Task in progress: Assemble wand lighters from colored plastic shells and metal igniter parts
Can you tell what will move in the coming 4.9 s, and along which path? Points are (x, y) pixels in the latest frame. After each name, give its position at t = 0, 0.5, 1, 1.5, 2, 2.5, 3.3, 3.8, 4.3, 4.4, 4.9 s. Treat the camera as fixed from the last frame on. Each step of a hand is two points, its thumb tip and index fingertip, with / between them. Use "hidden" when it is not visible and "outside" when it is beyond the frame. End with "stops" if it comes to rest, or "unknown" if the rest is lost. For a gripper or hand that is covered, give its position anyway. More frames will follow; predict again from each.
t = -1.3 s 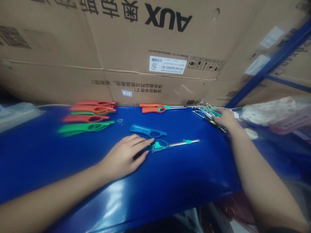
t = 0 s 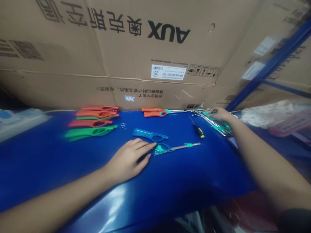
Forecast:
clear lighter fuel tank: hidden hidden hidden hidden hidden (193, 120) (152, 147) (148, 153) (146, 150) stops
black and yellow screwdriver: (198, 131) (198, 131) (198, 131) (198, 131) (206, 130) (208, 129) (211, 127) stops
left hand: (148, 155)/(158, 145) (149, 154)/(158, 144) (149, 155)/(158, 145) (149, 154)/(158, 145) (149, 155)/(158, 145) (151, 153)/(158, 141) (150, 153)/(152, 152) (150, 157)/(155, 152) (148, 153)/(152, 147) stops

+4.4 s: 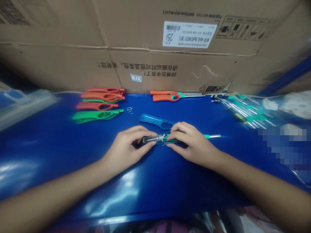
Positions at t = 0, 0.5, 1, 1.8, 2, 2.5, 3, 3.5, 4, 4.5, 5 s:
right hand: (170, 144)/(168, 142) (172, 140)/(174, 144) (170, 140)/(167, 141) (170, 141)/(169, 142) (170, 141)/(169, 143) (170, 140)/(168, 142) (170, 140)/(167, 142) (169, 139)/(167, 142) (172, 134)/(173, 140) (171, 138)/(169, 140) (168, 139)/(167, 142)

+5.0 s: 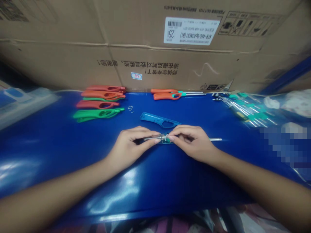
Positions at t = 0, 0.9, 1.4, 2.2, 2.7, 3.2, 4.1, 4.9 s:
left hand: (159, 141)/(162, 136) (160, 144)/(162, 139) (160, 145)/(163, 139) (160, 146)/(162, 139) (159, 144)/(161, 138) (156, 143)/(159, 137) (155, 142)/(158, 139) (154, 144)/(159, 142)
right hand: (170, 137)/(168, 141) (171, 136)/(170, 139) (171, 136)/(170, 140) (170, 136)/(170, 140) (171, 137)/(171, 141) (173, 137)/(170, 138) (175, 138)/(170, 139) (175, 153)/(162, 142)

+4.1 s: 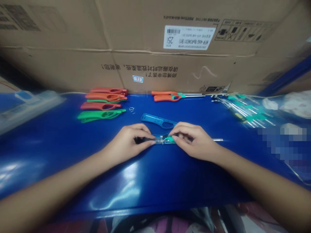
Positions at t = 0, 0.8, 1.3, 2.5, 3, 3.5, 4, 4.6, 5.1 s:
blue plastic shell half: (160, 121) (160, 121) (160, 121) (160, 121) (160, 121) (169, 123) (169, 115) (165, 133) (165, 136)
left hand: (155, 142)/(158, 139) (154, 143)/(159, 141) (154, 145)/(158, 139) (159, 153)/(170, 143) (158, 153)/(171, 142) (158, 153)/(172, 142) (154, 139)/(163, 120) (155, 143)/(159, 130) (155, 144)/(161, 134)
right hand: (174, 138)/(170, 138) (174, 152)/(162, 142) (178, 143)/(172, 139) (176, 141)/(172, 140) (186, 132)/(170, 130) (183, 129)/(182, 129) (185, 119)/(186, 119) (176, 138)/(170, 125) (175, 141)/(170, 131)

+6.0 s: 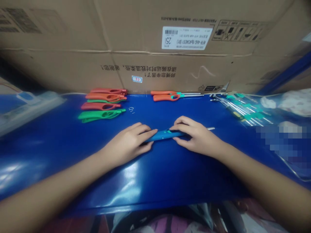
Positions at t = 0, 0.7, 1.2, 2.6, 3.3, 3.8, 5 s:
blue plastic shell half: (163, 134) (163, 133) (163, 140) (159, 129) (159, 138) (160, 143) (162, 132)
blue lighter body with metal wand: (168, 136) (168, 134) (168, 142) (165, 129) (166, 139) (166, 143) (170, 134)
left hand: (152, 143)/(158, 131) (155, 139)/(158, 136) (159, 151)/(164, 139) (152, 138)/(155, 129) (156, 145)/(156, 148) (155, 150)/(157, 147) (154, 138)/(153, 130)
right hand: (175, 138)/(169, 132) (173, 138)/(167, 125) (173, 143)/(165, 137) (188, 124)/(188, 121) (177, 139)/(174, 136) (176, 143)/(174, 141) (181, 132)/(186, 131)

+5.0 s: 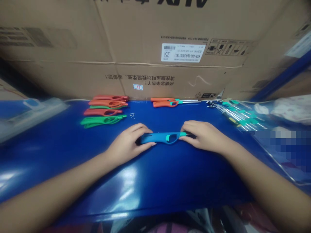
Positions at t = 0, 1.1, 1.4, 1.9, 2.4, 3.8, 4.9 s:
blue plastic shell half: (161, 137) (164, 139) (165, 140) (158, 143) (172, 144) (174, 146) (172, 147)
blue lighter body with metal wand: (169, 138) (171, 139) (172, 140) (164, 143) (179, 145) (182, 146) (179, 147)
black and yellow screwdriver: (232, 120) (230, 107) (173, 114) (141, 121) (178, 108) (179, 125) (176, 129)
left hand: (154, 143)/(154, 135) (153, 145)/(154, 138) (152, 147)/(156, 138) (153, 150)/(158, 139) (158, 154)/(163, 143) (160, 153)/(163, 152) (160, 155)/(162, 155)
right hand: (180, 137)/(184, 136) (224, 108)/(229, 110) (178, 114)/(177, 113) (147, 123)/(144, 118) (194, 94)/(189, 104) (193, 106)/(183, 118) (177, 138)/(184, 112)

